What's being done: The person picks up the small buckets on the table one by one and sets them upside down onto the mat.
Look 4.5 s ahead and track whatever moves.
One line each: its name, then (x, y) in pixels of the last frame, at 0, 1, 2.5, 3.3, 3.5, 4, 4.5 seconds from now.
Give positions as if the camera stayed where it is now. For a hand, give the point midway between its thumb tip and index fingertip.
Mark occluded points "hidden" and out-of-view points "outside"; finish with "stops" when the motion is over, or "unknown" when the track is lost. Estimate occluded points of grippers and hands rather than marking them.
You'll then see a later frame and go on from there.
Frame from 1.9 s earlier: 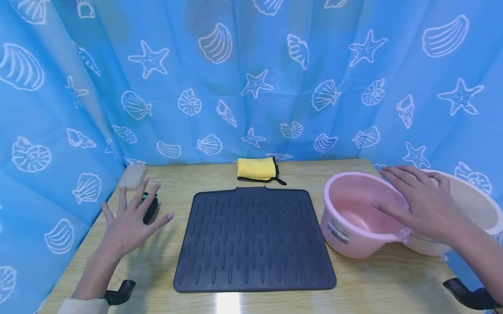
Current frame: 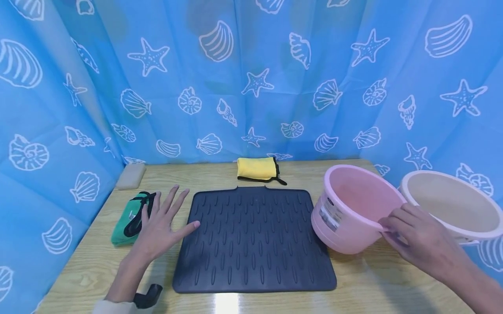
small pink plastic bucket: (357, 210) (326, 193) (289, 185) (277, 185) (275, 186) (267, 188) (261, 189)
right hand: (379, 227) (358, 209) (323, 194) (311, 195) (309, 196) (300, 199) (293, 201)

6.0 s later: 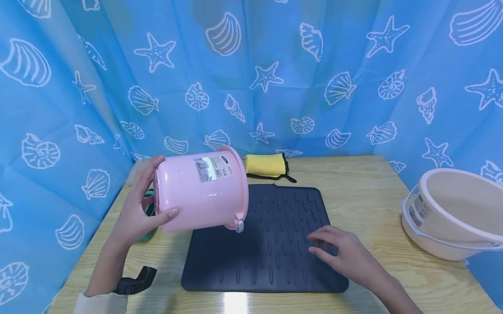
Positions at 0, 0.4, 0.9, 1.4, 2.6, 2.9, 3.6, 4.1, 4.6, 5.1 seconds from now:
small pink plastic bucket: (201, 190) (183, 192) (168, 193) (160, 192) (188, 192) (197, 194) (216, 198) (224, 200) (226, 200) (228, 199)
left hand: (178, 183) (159, 185) (142, 186) (136, 185) (181, 182) (192, 181) (216, 182) (230, 184) (239, 183) (247, 183)
right hand: (310, 241) (312, 256) (312, 265) stops

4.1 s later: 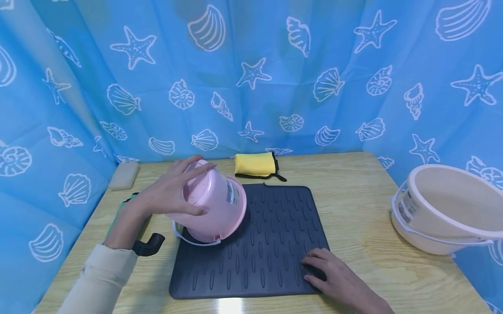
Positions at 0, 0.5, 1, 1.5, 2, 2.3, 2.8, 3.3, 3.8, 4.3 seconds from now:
left hand: (217, 186) (226, 185) (235, 185) (239, 185) (241, 181) (242, 182) (249, 192) (260, 209) (267, 223) (269, 233)

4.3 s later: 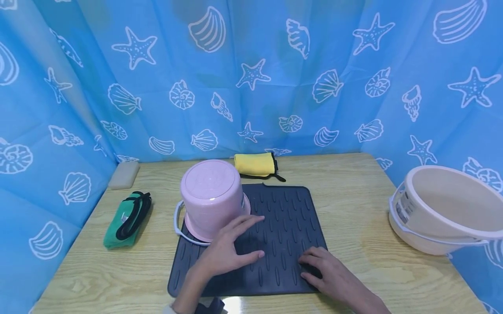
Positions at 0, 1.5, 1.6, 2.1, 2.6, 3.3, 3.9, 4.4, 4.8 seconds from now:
small cream plastic bucket: (445, 211) (445, 211) (445, 211) (445, 211) (445, 211) (445, 211) (445, 211) (451, 206) (439, 201)
left hand: (268, 232) (266, 247) (266, 248) stops
right hand: (301, 265) (303, 264) (307, 261) (338, 238) (385, 225) (441, 221) (461, 223) (460, 227) (451, 223)

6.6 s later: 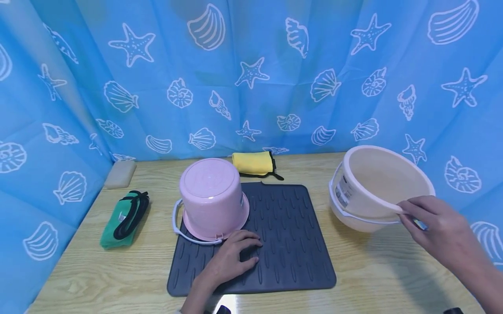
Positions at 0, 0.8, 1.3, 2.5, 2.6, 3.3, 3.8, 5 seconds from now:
small cream plastic bucket: (380, 189) (357, 189) (343, 187) (325, 185) (322, 184) (316, 180) (312, 177) (312, 172)
left hand: (264, 248) (264, 248) (264, 248) (264, 244) (265, 241) (268, 216) (271, 200) (275, 175)
right hand: (397, 209) (378, 208) (367, 205) (355, 200) (354, 199) (351, 192) (348, 189) (347, 185)

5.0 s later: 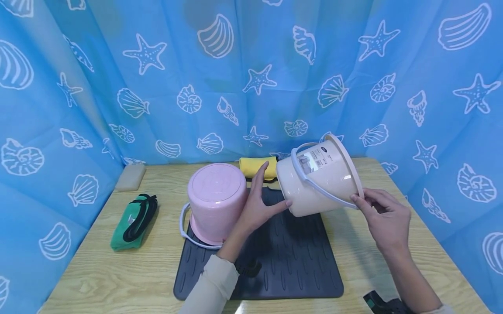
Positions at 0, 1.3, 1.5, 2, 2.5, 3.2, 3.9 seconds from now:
small cream plastic bucket: (319, 177) (307, 178) (308, 177) (304, 170) (297, 173) (294, 178) (291, 187)
left hand: (281, 180) (285, 173) (286, 170) (285, 161) (284, 159) (287, 162) (295, 170)
right hand: (355, 192) (342, 198) (344, 201) (331, 230) (314, 257) (304, 276) (306, 278)

